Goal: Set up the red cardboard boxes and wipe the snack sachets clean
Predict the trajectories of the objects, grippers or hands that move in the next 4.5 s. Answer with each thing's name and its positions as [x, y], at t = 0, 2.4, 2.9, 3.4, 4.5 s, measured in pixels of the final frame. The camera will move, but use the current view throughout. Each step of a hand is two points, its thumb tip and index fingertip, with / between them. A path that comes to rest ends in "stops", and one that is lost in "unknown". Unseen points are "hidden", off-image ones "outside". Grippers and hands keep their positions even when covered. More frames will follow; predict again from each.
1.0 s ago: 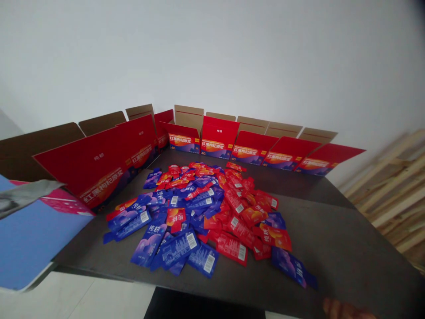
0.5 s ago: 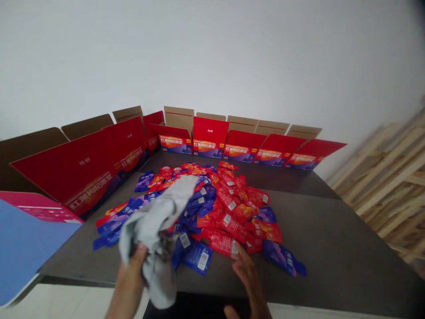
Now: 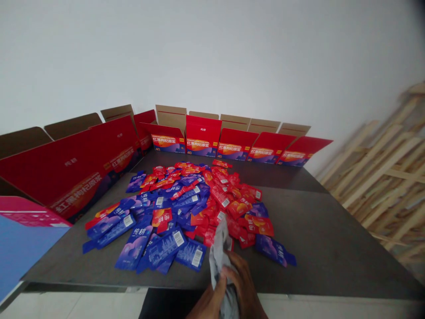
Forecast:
gray cloth: [222, 261] [313, 260] [245, 246] [239, 255] [251, 246]
blue snack sachet: [274, 251] [250, 234] [236, 220] hidden hidden
left hand: [226, 294]/[234, 275] [248, 255]/[247, 232] [230, 244]/[236, 234] unknown
right hand: [228, 291]/[221, 269] [297, 256]/[305, 254] [243, 249]/[245, 237] [235, 254]/[235, 248] [245, 245]/[244, 243]

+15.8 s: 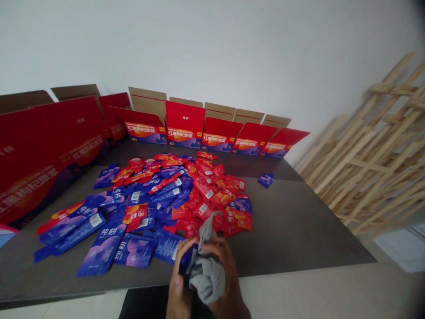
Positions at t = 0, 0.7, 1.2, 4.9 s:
gray cloth: [208, 266] [291, 221] [292, 197] [203, 278]
blue snack sachet: [188, 261] [285, 194] [278, 187] [275, 187]
blue snack sachet: [169, 248] [175, 250] [175, 249] [179, 247]
left hand: [174, 275]/[192, 247] [179, 251]/[182, 236] [168, 258]/[174, 237] [176, 250]/[174, 236]
right hand: [203, 277]/[203, 250] [292, 207]/[294, 204] [288, 183]/[294, 189] [198, 281]/[197, 281]

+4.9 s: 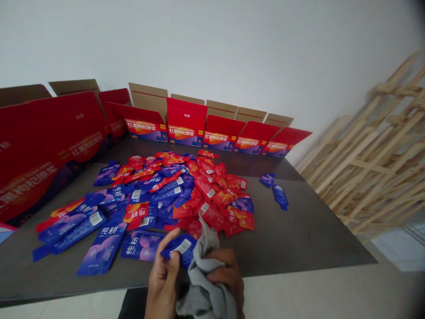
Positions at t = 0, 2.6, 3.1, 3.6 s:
gray cloth: [206, 279] hidden hidden [283, 210]
blue snack sachet: [181, 247] hidden [284, 196] hidden
blue snack sachet: [102, 249] [111, 237] [106, 240] [106, 249]
left hand: [178, 251]/[175, 236] [129, 249]/[119, 231] [118, 240]/[92, 231] [122, 253]/[112, 232]

